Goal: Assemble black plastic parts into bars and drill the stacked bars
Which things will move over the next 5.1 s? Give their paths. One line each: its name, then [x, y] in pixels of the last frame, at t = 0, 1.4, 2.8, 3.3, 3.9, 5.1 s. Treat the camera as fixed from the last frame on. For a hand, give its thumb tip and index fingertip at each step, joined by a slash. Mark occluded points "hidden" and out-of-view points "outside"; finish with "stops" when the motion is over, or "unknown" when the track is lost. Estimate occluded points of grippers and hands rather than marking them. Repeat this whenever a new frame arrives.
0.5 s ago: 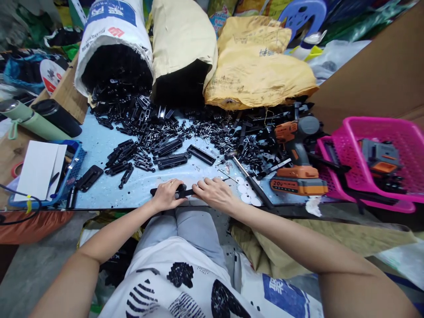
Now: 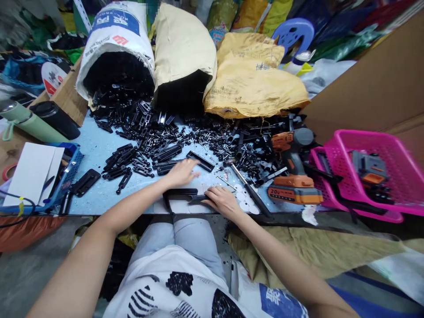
black plastic bar assembly: [182, 193] [183, 194] [200, 224] [172, 171] [168, 173] [168, 173]
left hand: [198, 173]/[199, 163] [167, 192]/[170, 188] [195, 237]/[197, 203] [161, 155]/[157, 146] [128, 142]/[126, 139] [168, 187]/[173, 176]
right hand: [203, 201]/[205, 196] [200, 191]/[199, 192] [186, 187]/[181, 178] [173, 118]/[169, 116] [175, 184]/[177, 160] [175, 189]/[171, 174]

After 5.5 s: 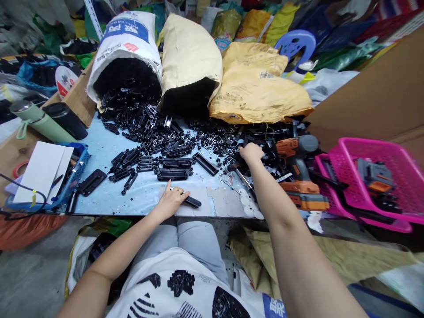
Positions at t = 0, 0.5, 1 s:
black plastic base piece: [189, 200] [181, 197] [177, 201]
left hand: [179, 199]/[191, 195] [192, 207]/[187, 192] [188, 210]/[183, 198]
right hand: [240, 141]/[250, 145] [201, 209]/[206, 204] [199, 207]/[204, 202]

